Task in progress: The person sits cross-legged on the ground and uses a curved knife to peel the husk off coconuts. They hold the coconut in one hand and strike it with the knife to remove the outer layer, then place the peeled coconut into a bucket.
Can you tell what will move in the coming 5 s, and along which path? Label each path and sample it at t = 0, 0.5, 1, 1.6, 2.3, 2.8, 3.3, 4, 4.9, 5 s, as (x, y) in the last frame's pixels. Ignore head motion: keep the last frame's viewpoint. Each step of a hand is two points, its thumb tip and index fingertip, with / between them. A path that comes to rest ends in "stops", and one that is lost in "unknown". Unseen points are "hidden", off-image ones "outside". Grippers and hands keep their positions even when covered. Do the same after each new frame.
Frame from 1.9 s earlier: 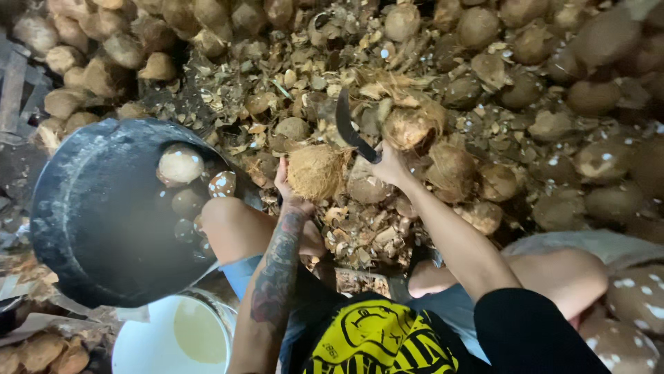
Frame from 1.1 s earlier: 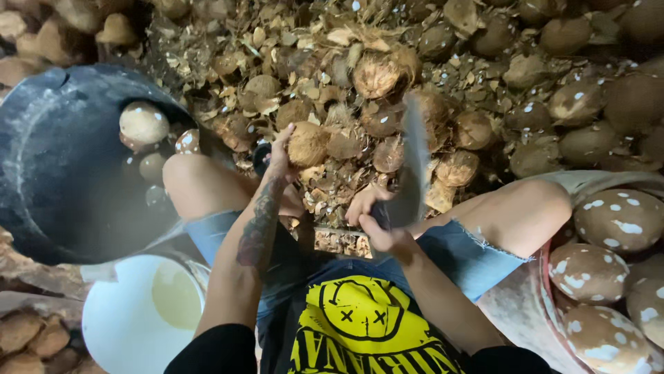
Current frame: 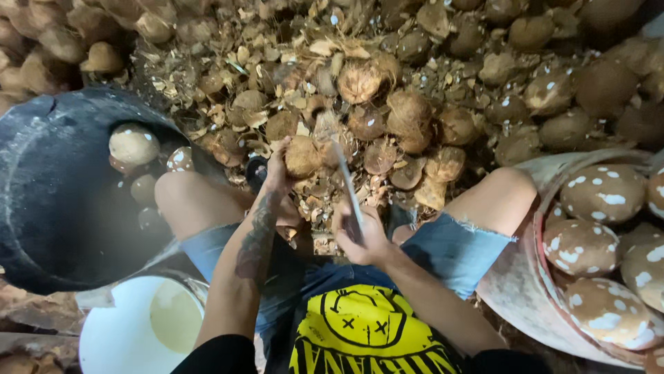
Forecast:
curved knife: (348, 189) (344, 192) (343, 180) (323, 179) (336, 229) (330, 172) (340, 168) (361, 123) (410, 92) (404, 93)
left hand: (295, 142)/(301, 148) (286, 135)/(299, 140) (280, 134)/(296, 137) (287, 134)/(294, 140) (280, 134)/(293, 139) (280, 136)/(297, 140) (274, 133)/(295, 135) (289, 142)/(311, 148) (292, 134)/(312, 136) (290, 138)/(310, 139)
right hand: (335, 237)/(335, 241) (339, 230)/(346, 236) (340, 227)/(348, 238) (328, 232)/(336, 235) (326, 245)/(328, 233) (329, 229)/(334, 235) (328, 217)/(333, 225) (345, 161)/(348, 175) (390, 105)/(390, 114) (381, 100)/(388, 112)

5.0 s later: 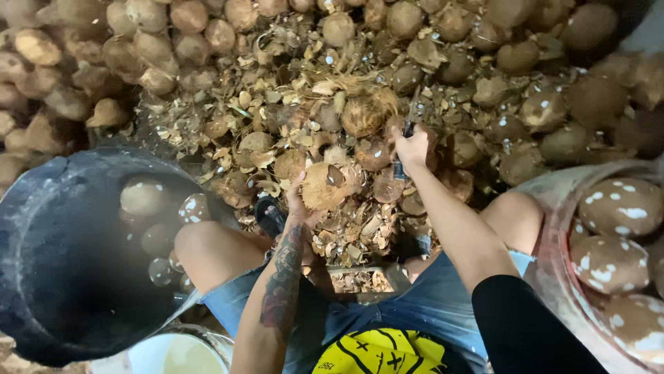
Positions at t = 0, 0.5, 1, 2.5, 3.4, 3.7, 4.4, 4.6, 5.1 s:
brown coconut: (323, 186) (311, 176) (315, 187) (322, 194) (322, 194) (315, 191) (314, 186) (321, 196) (310, 187)
curved knife: (410, 121) (391, 180) (379, 188) (410, 193) (433, 240) (351, 216) (408, 270) (355, 220) (354, 211)
left hand: (303, 172)/(322, 171) (290, 161)/(314, 154) (299, 169)/(320, 173) (307, 171)/(328, 176) (303, 177)/(316, 172) (307, 176)/(317, 173) (301, 171)/(314, 170) (316, 175)/(325, 173) (294, 176)/(314, 170)
right hand: (388, 129)/(395, 139) (370, 200)/(372, 202) (362, 232)/(366, 237) (384, 244)/(384, 244) (433, 257)/(414, 267) (360, 248)/(366, 253) (364, 250)/(368, 264) (355, 252)/(358, 257) (361, 269)/(368, 272)

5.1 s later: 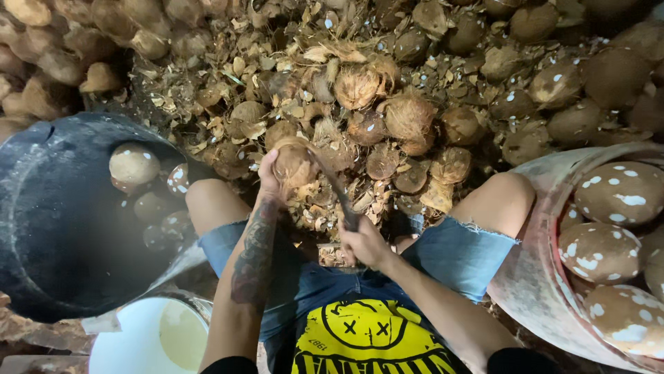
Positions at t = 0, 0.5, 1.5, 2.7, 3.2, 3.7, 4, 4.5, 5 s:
brown coconut: (295, 163) (293, 165) (293, 165) (299, 162) (307, 169) (304, 167) (303, 164) (297, 159) (302, 169)
curved knife: (335, 189) (353, 197) (386, 222) (371, 183) (345, 195) (332, 190) (331, 188) (322, 181) (341, 205)
left hand: (277, 151)/(299, 145) (270, 147)/(293, 138) (280, 152)/(292, 151) (278, 145)/(295, 143) (290, 153)/(297, 140) (297, 153)/(307, 152) (288, 150)/(307, 143) (280, 149)/(295, 137) (283, 146)/(303, 147)
right hand: (340, 248)/(346, 251) (354, 228)/(356, 233) (352, 213)/(350, 215) (373, 205)/(363, 208) (342, 228)/(348, 237) (335, 225)/(342, 217) (337, 231)/(345, 235) (327, 233)/(331, 234) (342, 238)/(351, 241)

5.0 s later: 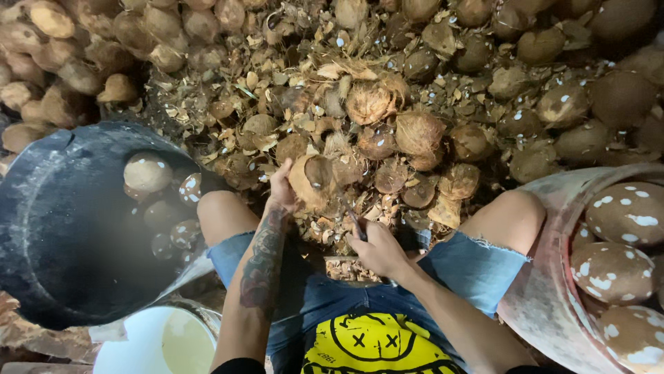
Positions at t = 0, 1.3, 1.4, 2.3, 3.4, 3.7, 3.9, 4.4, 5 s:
brown coconut: (312, 180) (300, 168) (305, 170) (310, 177) (306, 177) (314, 179) (307, 171) (299, 170) (312, 178)
curved knife: (352, 216) (354, 195) (386, 193) (345, 205) (392, 238) (342, 199) (344, 201) (360, 211) (344, 208)
left hand: (294, 157)/(313, 159) (280, 155)/(299, 150) (287, 150)/(302, 152) (290, 159)/(308, 157) (288, 159)/(299, 156) (301, 164)/(313, 155) (288, 159)/(304, 151) (270, 166)/(293, 143) (295, 165)/(310, 153)
right hand: (353, 250)/(361, 253) (363, 230)/(367, 238) (364, 213)/(360, 217) (349, 238)/(355, 238) (346, 232)/(347, 237) (344, 241)/(355, 249) (340, 239)/(348, 252) (358, 241)/(365, 248) (346, 243)/(354, 249)

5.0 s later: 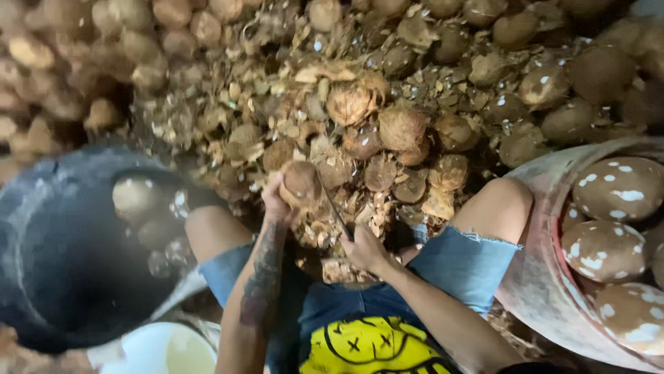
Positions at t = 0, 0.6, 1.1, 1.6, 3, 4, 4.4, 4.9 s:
brown coconut: (300, 184) (292, 178) (301, 183) (299, 186) (289, 173) (282, 172) (292, 176) (300, 180)
curved knife: (335, 210) (393, 225) (335, 199) (341, 209) (376, 167) (399, 201) (380, 186) (325, 199)
left hand: (282, 172)/(296, 159) (270, 168)/(285, 162) (290, 175)/(298, 160) (289, 178)/(296, 161) (268, 159)/(286, 158) (249, 165)/(272, 161) (268, 160)/(289, 162) (284, 164)/(293, 169)
right hand: (341, 244)/(349, 250) (351, 260)/(358, 270) (344, 242)/(352, 249) (344, 249)/(346, 240) (342, 244)/(343, 227) (353, 253)/(355, 259) (355, 247)/(355, 253) (342, 247)/(351, 252)

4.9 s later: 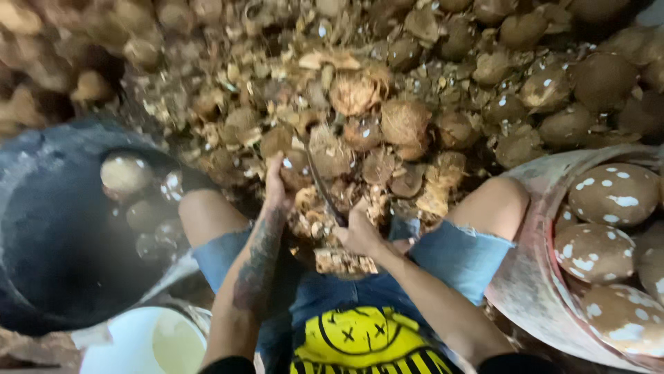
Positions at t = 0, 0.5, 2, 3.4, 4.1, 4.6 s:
curved knife: (323, 190) (345, 210) (359, 188) (330, 195) (331, 195) (334, 202)
left hand: (283, 152)/(291, 158) (276, 151)/(290, 153) (280, 151)/(296, 156) (276, 154)/(294, 155) (265, 157)/(280, 154) (280, 161)/(291, 150)
right hand: (336, 239)/(345, 246) (333, 238)/(342, 247) (351, 238)/(353, 241) (338, 249)/(348, 265) (342, 251)/(348, 265) (344, 251)/(350, 258)

